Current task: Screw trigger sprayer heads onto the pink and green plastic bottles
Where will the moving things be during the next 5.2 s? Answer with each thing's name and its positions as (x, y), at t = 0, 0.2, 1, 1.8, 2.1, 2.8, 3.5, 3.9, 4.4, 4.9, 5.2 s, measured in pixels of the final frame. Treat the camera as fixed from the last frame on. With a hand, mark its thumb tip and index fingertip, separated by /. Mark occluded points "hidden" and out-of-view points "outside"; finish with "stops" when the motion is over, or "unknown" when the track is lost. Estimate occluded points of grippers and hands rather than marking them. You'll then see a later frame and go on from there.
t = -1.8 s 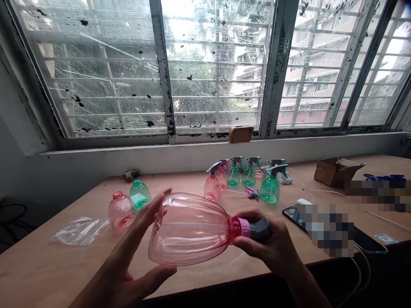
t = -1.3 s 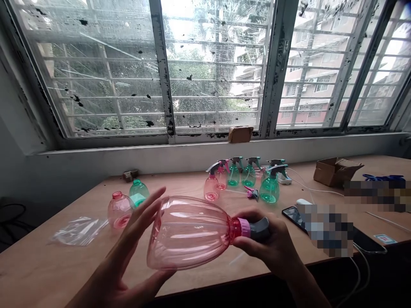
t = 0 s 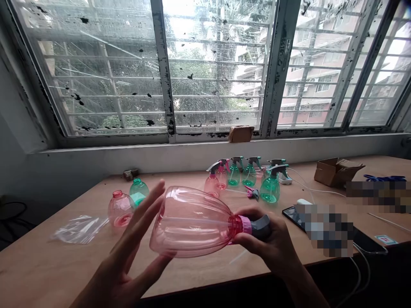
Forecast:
pink translucent plastic bottle: (191, 222) (191, 225) (192, 226) (194, 237) (193, 236) (193, 224) (195, 219) (196, 224) (197, 232) (193, 224) (190, 227)
gray and pink trigger sprayer head: (257, 227) (256, 228) (259, 227) (261, 225) (260, 227) (257, 224) (260, 224) (261, 224) (266, 225) (263, 227) (257, 227)
left hand: (166, 244)/(158, 200) (167, 247)/(156, 196) (170, 265)/(158, 201) (176, 275)/(160, 199) (166, 261)/(156, 203) (172, 254)/(160, 199) (173, 249)/(158, 197) (176, 245)/(161, 199) (172, 259)/(163, 202) (170, 246)/(162, 199) (169, 248)/(162, 199)

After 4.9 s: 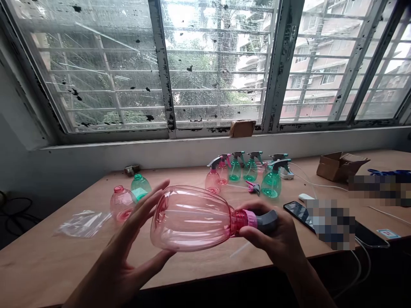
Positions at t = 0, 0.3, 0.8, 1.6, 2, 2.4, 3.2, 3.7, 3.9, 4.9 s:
pink translucent plastic bottle: (192, 219) (190, 222) (192, 217) (190, 221) (188, 214) (190, 221) (188, 232) (183, 225) (192, 230) (241, 195)
gray and pink trigger sprayer head: (263, 222) (258, 223) (251, 223) (247, 223) (247, 230) (242, 225) (241, 266) (236, 226) hidden (254, 173)
left hand: (169, 241)/(160, 194) (168, 243)/(160, 194) (171, 238)/(164, 196) (178, 253)/(160, 197) (164, 275)/(160, 191) (176, 271)/(161, 195) (145, 209)/(179, 191) (165, 219)/(168, 190) (165, 237)/(175, 193) (158, 192)/(138, 179)
right hand: (232, 227)/(234, 219) (229, 228)/(231, 222) (227, 232)/(229, 221) (222, 232)/(227, 220) (220, 232)/(226, 221) (227, 223)/(226, 222) (213, 261)/(215, 237) (220, 222)/(218, 223) (236, 232)/(230, 221) (241, 190)/(265, 166)

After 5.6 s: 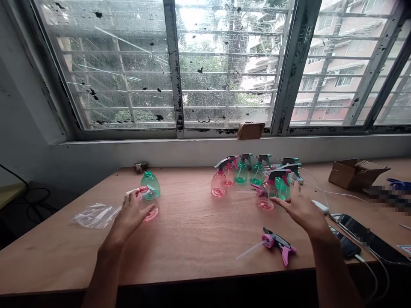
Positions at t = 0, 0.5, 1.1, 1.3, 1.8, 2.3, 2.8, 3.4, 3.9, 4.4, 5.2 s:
pink translucent plastic bottle: (148, 204) (210, 221) (197, 200) hidden hidden (199, 216) (199, 217) (198, 216) (201, 213) (209, 217) (206, 218)
gray and pink trigger sprayer head: (278, 243) (275, 242) (286, 211) (287, 202) (288, 202) (273, 217) (258, 221) (257, 222) (258, 219) (270, 218) (270, 221)
left hand: (152, 199)/(146, 189) (213, 230)/(209, 203) (202, 217)/(189, 181) (188, 212)/(171, 180) (148, 206)/(154, 180) (184, 234)/(176, 180) (190, 254)/(180, 184) (186, 235)/(180, 185) (192, 237)/(181, 185) (193, 241)/(181, 187) (196, 241)/(181, 185)
right hand: (269, 194)/(289, 184) (268, 243)/(260, 227) (268, 197)/(268, 186) (275, 192)/(278, 186) (266, 199)/(272, 176) (245, 226)/(247, 203) (233, 236)/(233, 216) (232, 226)/(235, 217) (235, 226)/(238, 218) (242, 224)/(243, 213) (243, 224)/(243, 214)

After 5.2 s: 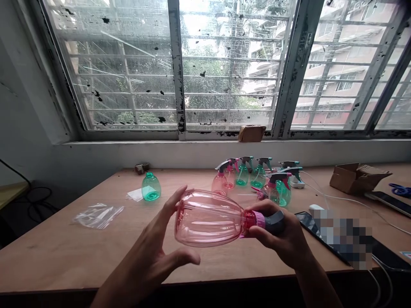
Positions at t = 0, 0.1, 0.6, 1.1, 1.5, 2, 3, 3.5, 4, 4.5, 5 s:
pink translucent plastic bottle: (209, 218) (208, 218) (208, 216) (205, 211) (206, 217) (206, 218) (206, 219) (208, 215) (208, 215) stops
left hand: (197, 244)/(183, 188) (195, 244)/(184, 188) (190, 235)/(182, 185) (196, 235)/(181, 186) (193, 251)/(185, 188) (187, 239)/(182, 186) (189, 243)/(176, 187) (189, 238)/(180, 186) (191, 236)/(184, 187) (192, 230)/(184, 185) (187, 229)/(182, 186)
right hand: (244, 227)/(244, 217) (245, 227)/(244, 218) (246, 228)/(245, 217) (237, 234)/(239, 225) (242, 231)/(242, 220) (242, 230)/(243, 220) (243, 233)/(244, 219) stops

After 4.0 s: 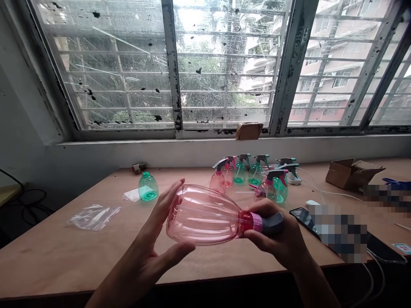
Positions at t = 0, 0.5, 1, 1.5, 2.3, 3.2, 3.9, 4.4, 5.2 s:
left hand: (188, 236)/(180, 186) (188, 230)/(180, 184) (183, 229)/(177, 186) (184, 229)/(177, 186) (183, 233)/(176, 187) (189, 245)/(177, 190) (187, 247)/(173, 190) (190, 248)/(174, 191) (193, 234)/(177, 184)
right hand: (239, 232)/(243, 219) (239, 231)/(242, 220) (239, 232)/(241, 220) (239, 230)/(240, 217) (241, 231)/(241, 218) (249, 228)/(247, 216) (242, 229)/(242, 216) (240, 230)/(240, 218) (238, 229)/(239, 217)

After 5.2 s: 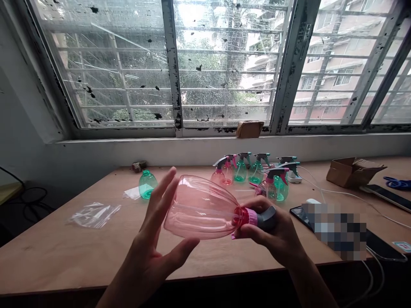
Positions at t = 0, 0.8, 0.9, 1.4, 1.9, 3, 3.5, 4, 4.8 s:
left hand: (192, 232)/(177, 183) (183, 248)/(177, 190) (183, 246)/(176, 187) (184, 241)/(176, 189) (187, 234)/(177, 188) (185, 237)/(175, 190) (186, 236)/(171, 185) (186, 242)/(169, 190) (187, 232)/(177, 185)
right hand: (238, 227)/(239, 216) (242, 227)/(240, 216) (242, 229)/(241, 217) (242, 229)/(242, 217) (245, 226)/(243, 216) (244, 229)/(243, 216) (244, 228)/(244, 215) (244, 227)/(243, 215) (245, 224)/(247, 211)

